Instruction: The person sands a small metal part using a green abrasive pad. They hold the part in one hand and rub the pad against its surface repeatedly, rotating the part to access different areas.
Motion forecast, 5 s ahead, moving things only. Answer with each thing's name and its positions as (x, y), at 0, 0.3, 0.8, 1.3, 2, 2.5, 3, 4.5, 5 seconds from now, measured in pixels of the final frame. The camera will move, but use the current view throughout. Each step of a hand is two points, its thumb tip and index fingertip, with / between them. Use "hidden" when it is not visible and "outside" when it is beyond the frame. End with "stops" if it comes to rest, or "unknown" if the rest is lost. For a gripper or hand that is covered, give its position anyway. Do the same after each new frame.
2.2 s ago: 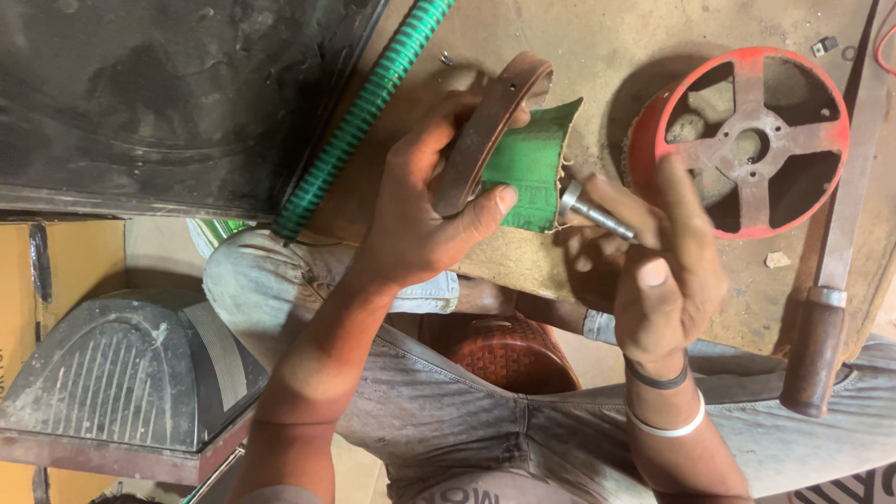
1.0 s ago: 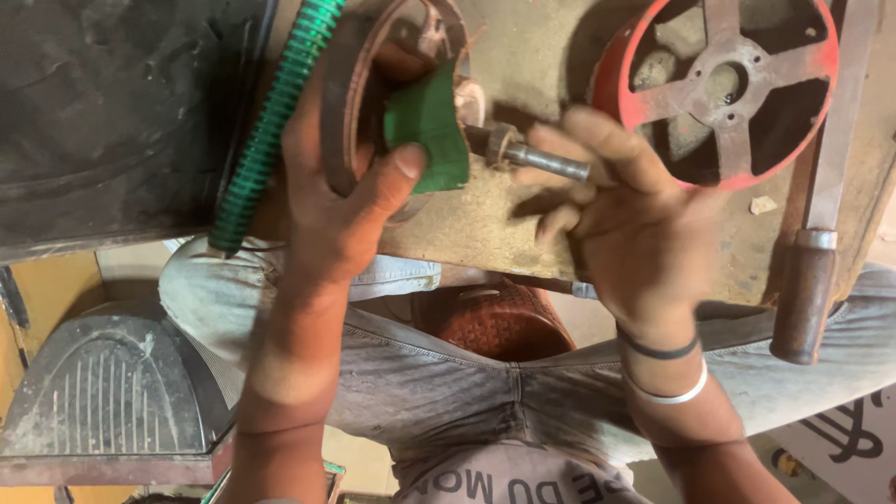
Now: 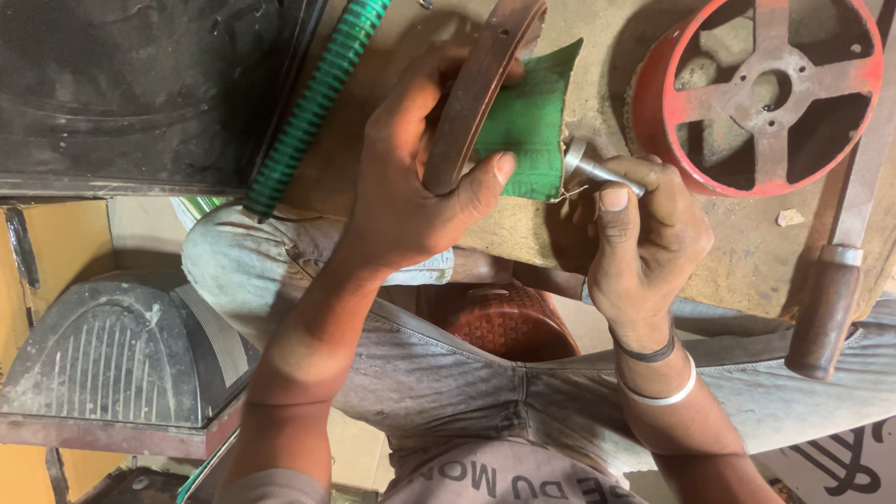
round metal motor cover with rotor and shaft: (484, 95) (493, 103) (485, 101) (521, 114) (542, 122) (510, 108) (555, 140) (524, 131) (518, 122)
green abrasive pad: (529, 123) (540, 129) (535, 123) (564, 142) (567, 163) (555, 140) (582, 174) (643, 165) (640, 156)
left hand: (507, 164)/(490, 75) (518, 166)/(500, 76) (517, 163)/(496, 67) (526, 176)/(509, 78) (541, 186)/(513, 78) (513, 174)/(498, 75) (547, 196)/(538, 105) (499, 196)/(512, 69) (530, 184)/(510, 70)
right hand: (612, 181)/(601, 184) (655, 193)/(591, 212) (599, 173)/(608, 169) (621, 172)/(608, 212) (626, 183)/(606, 214) (575, 195)/(622, 171) (530, 212)/(655, 146) (658, 274)/(680, 177) (642, 267)/(669, 173)

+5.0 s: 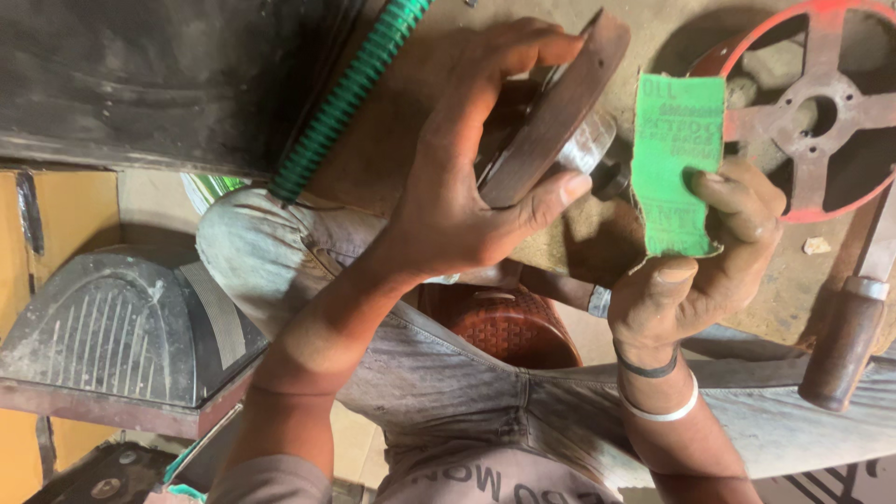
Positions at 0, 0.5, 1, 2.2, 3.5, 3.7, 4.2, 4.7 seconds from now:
round metal motor cover with rotor and shaft: (557, 120) (562, 124) (554, 114) (597, 167) (508, 146) (513, 145) (511, 151) (523, 174)
green abrasive pad: (678, 164) (680, 160) (646, 171) hidden (450, 200) (451, 197) (453, 201) (465, 227)
left hand: (562, 184)/(556, 68) (527, 184)/(550, 52) (582, 187)/(544, 50) unknown
right hand: (674, 274)/(704, 184) (673, 269)/(700, 183) (601, 271)/(648, 211) (636, 282)/(622, 313) (604, 267)/(601, 274) (611, 277)/(624, 249) (609, 270)/(611, 296) (613, 288)/(637, 272)

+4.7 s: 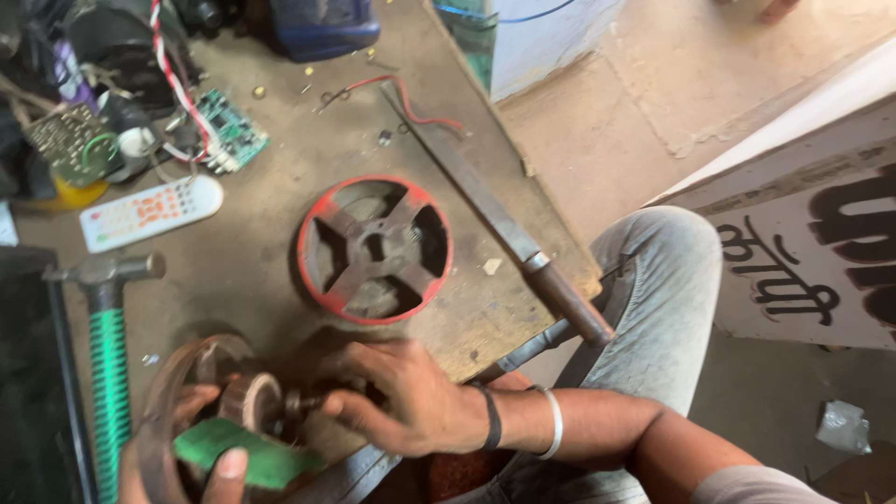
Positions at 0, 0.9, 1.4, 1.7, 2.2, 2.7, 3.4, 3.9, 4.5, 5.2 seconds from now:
round metal motor cover with rotor and shaft: (224, 406) (212, 365) (185, 374) (186, 373) (196, 369) (206, 365) (198, 369) (196, 373) (197, 371) (210, 367)
green abrasive pad: (246, 455) (241, 393) (223, 395) (223, 396) (235, 390) (237, 388) (226, 394) (229, 395) (231, 394) (237, 391)
left hand: (237, 438)/(204, 387) (230, 395)/(183, 364) (212, 396)/(177, 367) (213, 395)/(179, 366) (225, 390)/(177, 363) (223, 391)/(174, 365) (210, 395)/(168, 371) (212, 393)/(168, 370) (215, 395)/(165, 373) (225, 392)/(170, 372)
right hand: (334, 403)/(340, 379) (314, 343)/(333, 340) (307, 350)/(340, 354) (304, 348)/(321, 341) (311, 343)/(323, 342) (317, 327)/(339, 343) (319, 329)/(338, 343) (304, 349)/(317, 333) (288, 369)/(293, 322) (294, 369)/(300, 330)

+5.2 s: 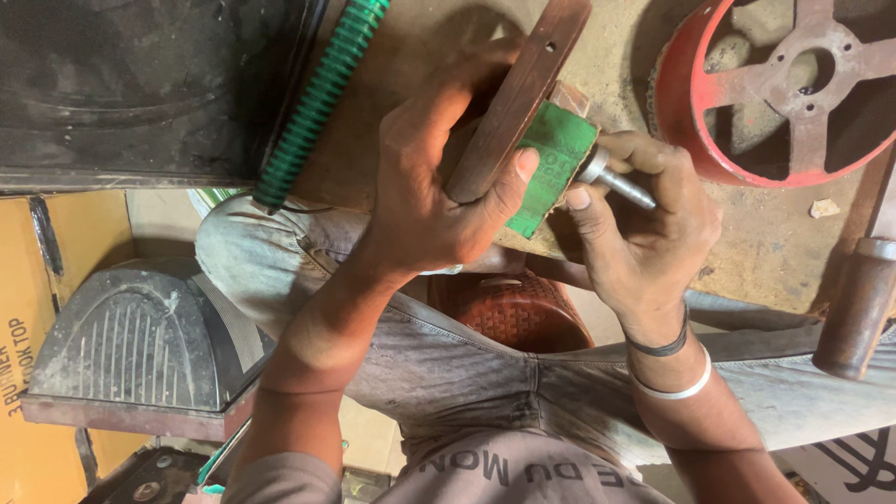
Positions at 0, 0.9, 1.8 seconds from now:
green abrasive pad: (550, 167) (540, 160) (521, 193)
right hand: (561, 186)/(611, 153) (640, 178)/(620, 183) (622, 167)/(613, 190)

